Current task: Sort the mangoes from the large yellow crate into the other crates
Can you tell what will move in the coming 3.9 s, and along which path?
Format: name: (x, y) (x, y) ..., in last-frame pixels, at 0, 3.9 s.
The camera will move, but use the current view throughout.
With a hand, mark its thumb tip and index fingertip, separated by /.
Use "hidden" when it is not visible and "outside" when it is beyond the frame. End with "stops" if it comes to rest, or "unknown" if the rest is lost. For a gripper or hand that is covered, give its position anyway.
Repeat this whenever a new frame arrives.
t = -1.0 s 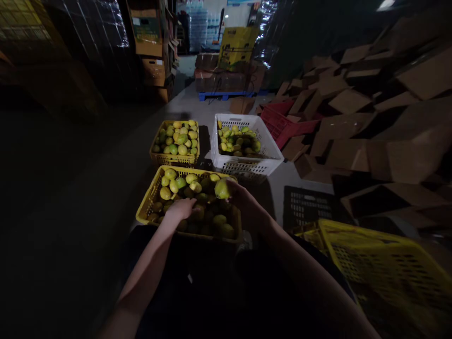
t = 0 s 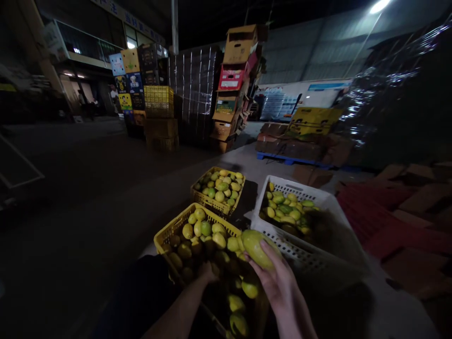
left hand: (222, 283)/(214, 265) (215, 221)/(215, 211)
right hand: (261, 259)/(263, 242) (261, 231)/(263, 233)

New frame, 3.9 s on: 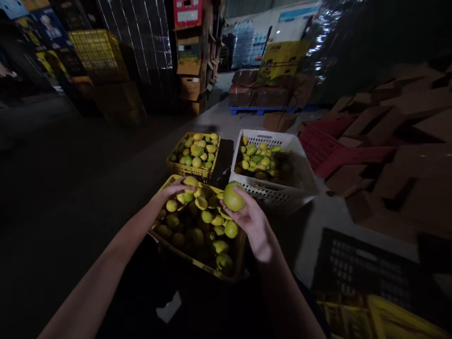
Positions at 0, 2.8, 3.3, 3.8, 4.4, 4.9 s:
large green mango: (234, 197) (220, 201) (222, 203) (219, 207) stops
round yellow mango: (191, 183) (193, 193) (194, 196) (191, 195) stops
left hand: (192, 189)/(192, 180) (185, 187)/(198, 185) stops
right hand: (231, 188)/(233, 189) (222, 191)/(218, 192) (226, 193)/(224, 193) (224, 193)/(221, 195) (229, 192)/(226, 195) (229, 194)/(226, 197)

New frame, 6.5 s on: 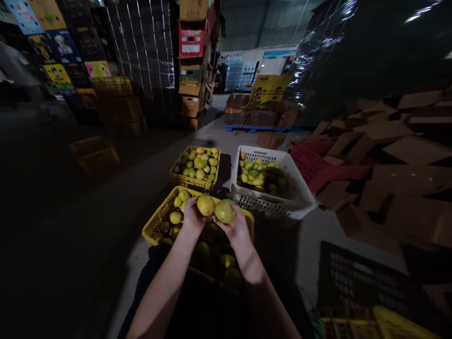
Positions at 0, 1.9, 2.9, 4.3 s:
round yellow mango: (206, 204) (199, 201) (200, 209) (205, 194)
left hand: (197, 197)/(202, 196) (192, 194)/(203, 192) (197, 193)/(204, 195) (195, 188)/(210, 193)

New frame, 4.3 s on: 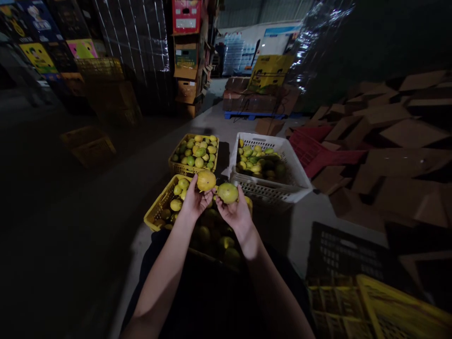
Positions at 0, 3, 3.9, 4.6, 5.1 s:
large green mango: (227, 193) (237, 187) (236, 194) (235, 196) (231, 195)
round yellow mango: (206, 181) (196, 177) (206, 187) stops
left hand: (196, 174)/(211, 180) (187, 179)/(194, 168) (198, 180)/(211, 179) stops
right hand: (235, 185)/(225, 186) (245, 187)/(238, 185) (241, 181)/(233, 183) (239, 183)/(234, 186) (233, 184)/(230, 186)

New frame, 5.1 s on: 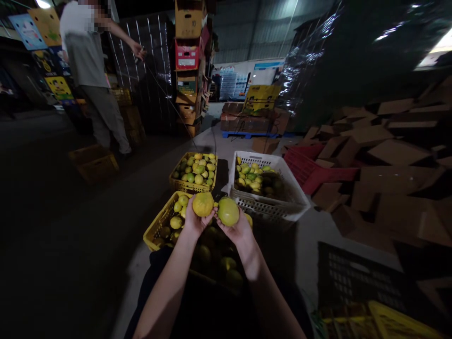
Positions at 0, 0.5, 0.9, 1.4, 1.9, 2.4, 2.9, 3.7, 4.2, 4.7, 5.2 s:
large green mango: (228, 211) (227, 212) (226, 212) (227, 213) (227, 214) (227, 213) (232, 217) (237, 215) (236, 214) (232, 214) (253, 204)
round yellow mango: (203, 204) (196, 204) (195, 204) (199, 205) (197, 204) (195, 205) (201, 205) (209, 203) (208, 202) (208, 200) (210, 198)
left hand: (195, 196)/(209, 196) (188, 195)/(201, 195) (187, 197)/(199, 196) (190, 196)/(202, 196) (189, 196)/(200, 195) (187, 198)/(198, 195) (194, 195)/(201, 194) (202, 200)/(212, 194) (198, 195)/(215, 193) (197, 194)/(213, 193) (223, 203)/(202, 191)
right hand: (230, 200)/(227, 202) (229, 203)/(226, 203) (231, 203)/(224, 202) (231, 203)/(228, 204) (231, 205)/(227, 205) (228, 207)/(221, 203) (235, 207)/(234, 205) (244, 207)/(241, 205) (242, 206)/(238, 205) (237, 207)/(234, 206) (237, 203)/(263, 198)

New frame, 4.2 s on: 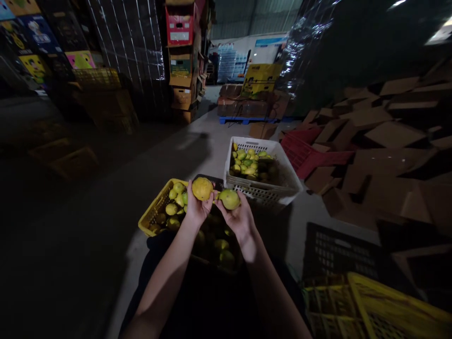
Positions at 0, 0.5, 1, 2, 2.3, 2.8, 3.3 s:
large green mango: (229, 199) (225, 200) (245, 189) (227, 186) (223, 190) (227, 197) (228, 200)
round yellow mango: (202, 188) (201, 187) (202, 185) (197, 186) (195, 188) (188, 190) (197, 191)
left hand: (191, 181)/(209, 180) (190, 181)/(207, 179) (215, 188)/(194, 177) (188, 180)/(201, 178) (185, 180)/(200, 179) (178, 182)/(196, 180) (188, 182)/(200, 181)
right hand: (236, 191)/(232, 190) (231, 193)/(227, 191) (229, 188)/(256, 182) (229, 188)/(234, 185) (226, 183)/(223, 183) (231, 184)/(225, 188) (233, 188)/(228, 191)

